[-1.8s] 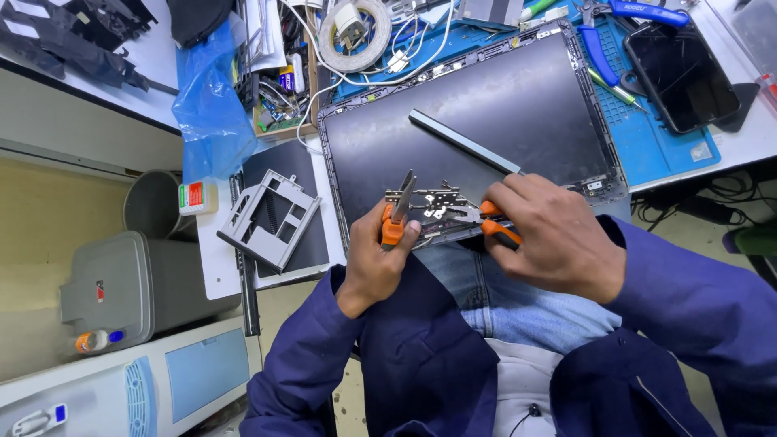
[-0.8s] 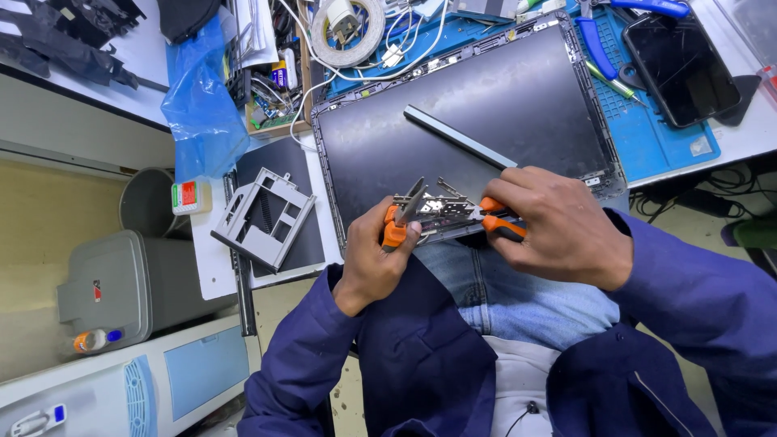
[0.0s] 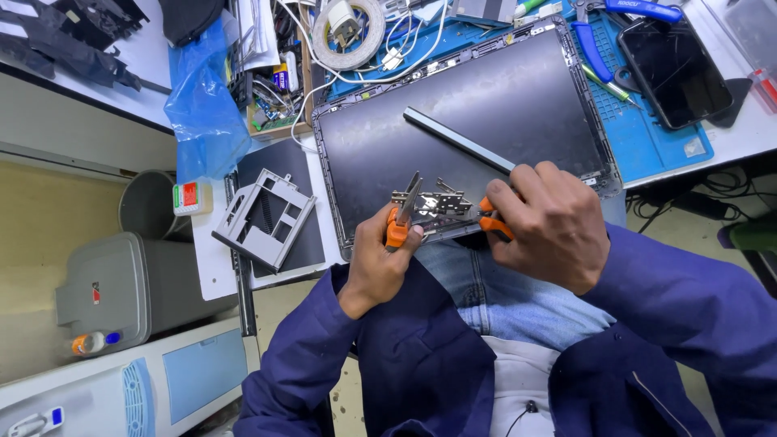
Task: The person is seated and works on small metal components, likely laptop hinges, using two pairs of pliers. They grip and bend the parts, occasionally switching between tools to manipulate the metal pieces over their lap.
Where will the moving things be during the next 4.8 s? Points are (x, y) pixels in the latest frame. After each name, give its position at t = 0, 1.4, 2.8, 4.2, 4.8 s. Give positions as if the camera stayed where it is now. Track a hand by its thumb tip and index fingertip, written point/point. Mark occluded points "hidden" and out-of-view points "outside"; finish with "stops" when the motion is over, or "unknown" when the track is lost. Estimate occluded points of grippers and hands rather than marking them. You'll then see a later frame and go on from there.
orange-handled long-nose pliers: (399, 222) (410, 223) (440, 226) (378, 173) (378, 173)
small orange-handled pliers: (488, 216) (550, 109) (556, 106) stops
metal laptop hinge: (437, 203) (438, 203) (505, 224) (483, 262) (484, 271)
left hand: (419, 225)/(408, 241) (424, 224)/(413, 228) (461, 234)/(435, 231) (478, 265)/(481, 237) (484, 269)/(488, 251)
right hand: (492, 215)/(495, 196) (537, 119)/(552, 94) (506, 232)/(516, 238) (495, 269)/(489, 261) (490, 285)/(488, 275)

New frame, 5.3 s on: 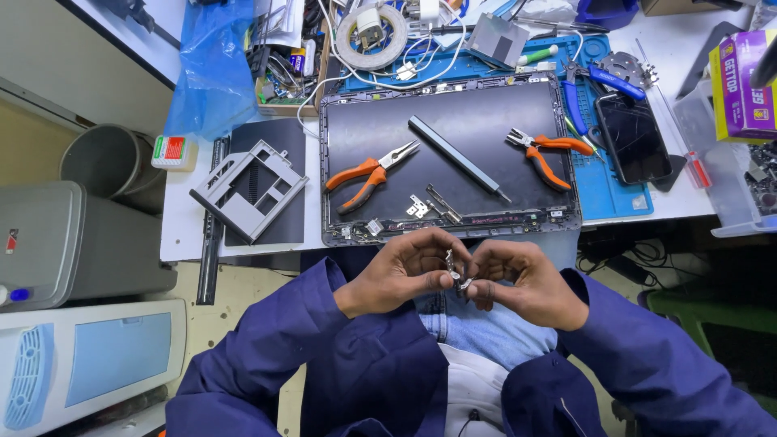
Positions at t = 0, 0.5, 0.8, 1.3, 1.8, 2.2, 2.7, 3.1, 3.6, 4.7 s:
metal laptop hinge: (458, 274) (458, 280) (454, 264) (458, 254) (451, 245) (443, 238) (445, 238) (452, 245) (442, 241) (483, 205)
left hand: (458, 275)/(467, 256) (467, 286)/(464, 273) (462, 266)/(452, 258) (456, 258)/(455, 235) (449, 246)/(453, 261) (445, 241)/(447, 244) (442, 239)/(448, 242) (447, 249)/(454, 258) (442, 247)/(455, 237) (395, 191)/(361, 149)
right hand: (462, 290)/(463, 282) (464, 292)/(466, 281) (470, 278)/(476, 276) (476, 256)/(467, 254) (474, 256)/(463, 249) (463, 269)/(455, 250) (467, 260)/(455, 245) (474, 264)/(462, 256) (459, 270)/(449, 254) (507, 205)/(498, 214)

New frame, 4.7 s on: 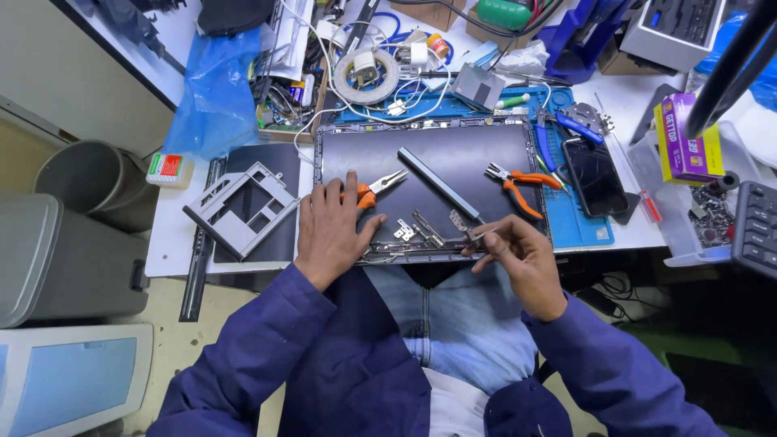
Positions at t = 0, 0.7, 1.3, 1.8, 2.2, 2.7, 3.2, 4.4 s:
orange-handled long-nose pliers: (365, 193) (391, 226) (398, 251) (389, 260) (383, 260) (387, 261) (395, 266) (387, 211)
metal laptop hinge: (465, 231) (467, 225) (456, 214) (430, 229) (429, 230) (431, 236) (434, 241) (420, 182)
left hand: (383, 216)/(352, 176) (394, 230)/(386, 235) (401, 269)/(410, 263) (389, 277)/(390, 272) (392, 276)/(374, 278) (398, 275)/(375, 247) (404, 295)/(399, 269) (394, 216)/(400, 216)
right hand: (487, 232)/(478, 240) (475, 243)/(478, 230) (470, 230)/(481, 234) (445, 237)/(453, 236) (439, 239)/(446, 242) (437, 246)/(449, 247) (431, 250)/(442, 248) (502, 197)/(533, 179)

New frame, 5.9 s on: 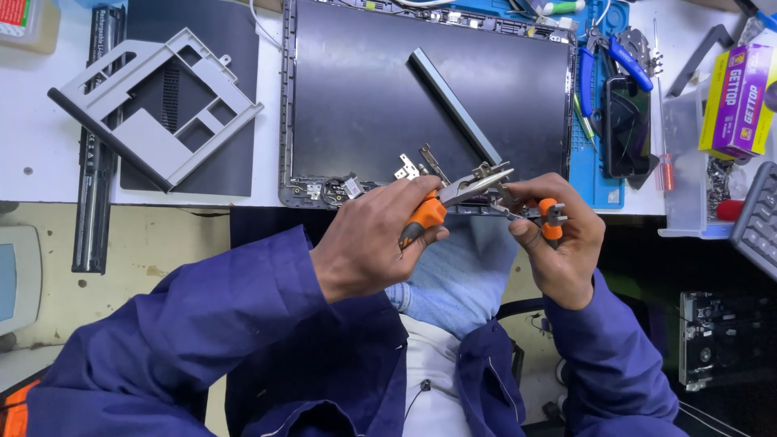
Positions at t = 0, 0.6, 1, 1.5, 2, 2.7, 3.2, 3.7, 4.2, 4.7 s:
orange-handled long-nose pliers: (433, 208) (412, 175) (411, 172) (417, 182) (419, 184) (419, 186) (420, 187) (420, 187) (421, 190) (418, 183)
small orange-handled pliers: (550, 218) (557, 203) (515, 212) (507, 211) (507, 209) (507, 210) stops
metal laptop hinge: (494, 187) (484, 147) (484, 146) (489, 161) (491, 166) (491, 168) (492, 170) (490, 170) (492, 169) (492, 158)
left hand: (446, 225)/(444, 183) (433, 198)/(427, 167) (431, 192)/(425, 162) (436, 200)/(430, 165) (437, 204)/(431, 167) (438, 206)/(431, 170) (439, 207)/(431, 169) (438, 206)/(430, 170) (441, 213)/(429, 174) (441, 205)/(431, 172)
right hand: (513, 221)/(510, 186) (522, 221)/(523, 189) (500, 220)/(490, 184) (495, 223)/(479, 216) (495, 222)/(482, 215) (493, 222)/(490, 223) (492, 222)/(486, 218) (490, 222)/(486, 218) (492, 220)/(508, 227) (489, 226)/(485, 219)

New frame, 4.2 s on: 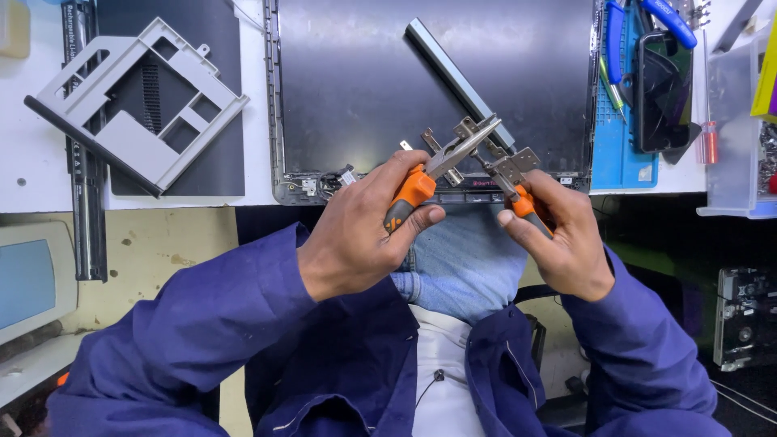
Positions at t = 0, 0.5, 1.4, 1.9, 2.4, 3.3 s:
orange-handled long-nose pliers: (419, 185) (414, 178) (417, 182) (418, 181) (416, 182) (410, 170)
metal laptop hinge: (499, 155) (497, 145) (499, 154) (497, 150) (499, 151) (491, 139)
left hand: (441, 209)/(428, 165) (439, 202)/(429, 164) (441, 205)/(429, 166) (440, 206)/(428, 164) (438, 204)/(428, 164) (433, 193)/(423, 154)
right hand: (502, 211)/(520, 217) (498, 219)/(495, 210) (501, 211)/(504, 208) (504, 197)/(524, 194) (499, 215)/(494, 207) (501, 199)/(520, 188)

